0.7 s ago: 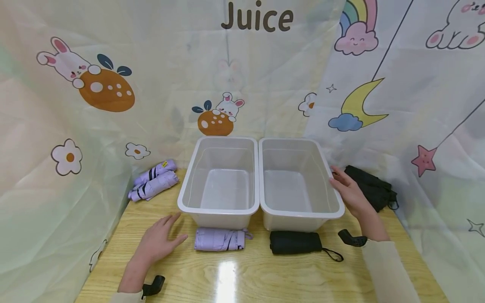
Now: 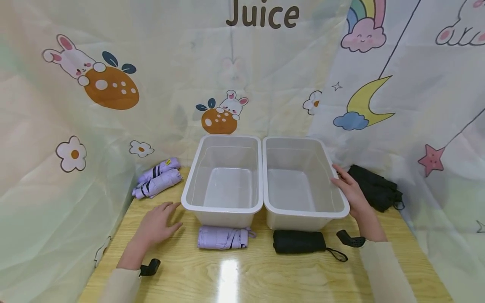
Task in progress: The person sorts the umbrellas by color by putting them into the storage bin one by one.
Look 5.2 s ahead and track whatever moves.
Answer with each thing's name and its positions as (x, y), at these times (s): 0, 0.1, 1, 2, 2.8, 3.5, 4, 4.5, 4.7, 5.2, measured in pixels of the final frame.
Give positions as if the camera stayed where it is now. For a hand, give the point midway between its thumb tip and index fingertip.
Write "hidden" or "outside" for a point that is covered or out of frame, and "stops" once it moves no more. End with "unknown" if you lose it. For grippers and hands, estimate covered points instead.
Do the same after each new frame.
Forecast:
purple folded umbrella: (158, 183) (158, 183) (161, 183) (165, 180) (176, 148) (224, 149) (232, 159) (234, 165) (234, 167) (234, 171)
left hand: (181, 213) (177, 208) (167, 183) (173, 177) (186, 145) (233, 150) (241, 161) (243, 167) (242, 169) (241, 173)

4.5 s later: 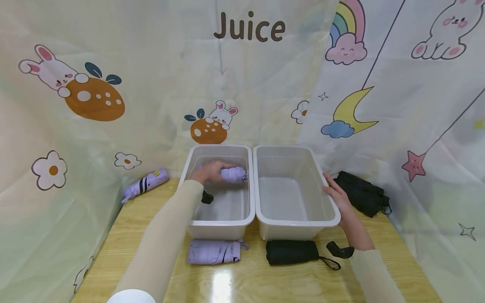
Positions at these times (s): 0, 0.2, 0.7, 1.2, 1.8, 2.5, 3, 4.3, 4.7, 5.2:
purple folded umbrella with yellow tag: (146, 183) (146, 183) (146, 183) (146, 183) (146, 183) (146, 183) (148, 180) (156, 191) (152, 180) (177, 159)
left hand: (233, 176) (232, 178) (232, 181) (228, 175) (189, 145) (156, 167) (149, 181) (164, 186) (162, 175) (188, 157)

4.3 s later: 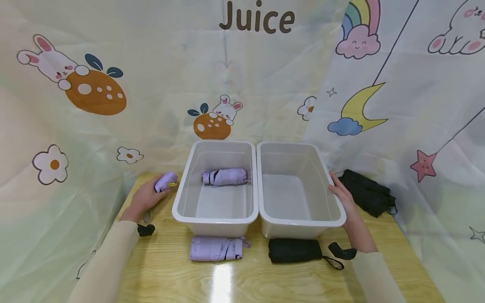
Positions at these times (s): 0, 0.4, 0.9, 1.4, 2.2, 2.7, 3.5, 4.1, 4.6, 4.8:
purple folded umbrella with yellow tag: (158, 188) (153, 177) (179, 156) (210, 157) (225, 176) (227, 180) (225, 190) stops
left hand: (167, 182) (164, 171) (191, 154) (222, 159) (234, 177) (236, 184) (234, 190) (235, 188) (234, 172) (226, 177)

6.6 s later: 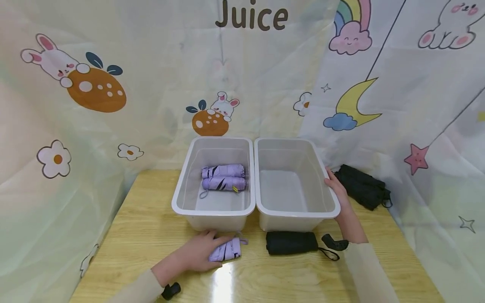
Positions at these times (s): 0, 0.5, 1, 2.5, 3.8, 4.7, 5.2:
flat purple folded umbrella: (216, 251) (218, 254) (214, 227) (223, 167) (224, 173) stops
left hand: (229, 252) (230, 255) (225, 228) (231, 168) (233, 176) (213, 143) (180, 151)

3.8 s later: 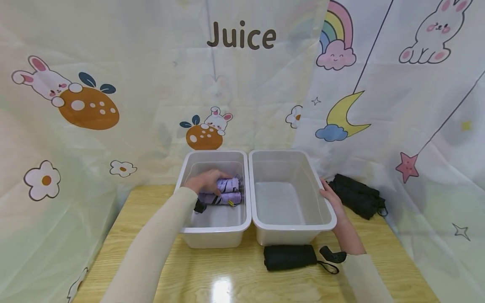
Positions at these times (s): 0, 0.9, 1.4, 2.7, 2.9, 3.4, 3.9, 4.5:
large black folded umbrella: (355, 199) (355, 199) (355, 199) (355, 199) (355, 199) (355, 199) (350, 197) (342, 203)
left hand: (227, 188) (207, 156) (174, 164) (183, 176) stops

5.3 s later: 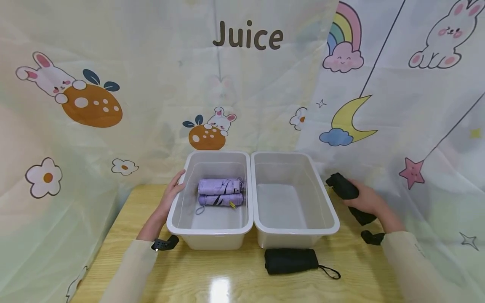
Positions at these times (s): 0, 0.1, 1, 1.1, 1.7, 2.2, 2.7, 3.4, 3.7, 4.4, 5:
large black folded umbrella: (352, 198) (354, 192) (292, 165) (288, 168) (282, 178) (280, 182) (278, 188) stops
black folded umbrella with strap: (362, 194) (362, 194) (362, 194) (362, 194) (362, 194) (362, 194) (362, 194) (362, 194) (362, 194) (360, 197) (354, 200)
right hand: (347, 192) (346, 185) (284, 166) (280, 168) (272, 179) (271, 184) (271, 190) (306, 163) (342, 173) (362, 198) (353, 194)

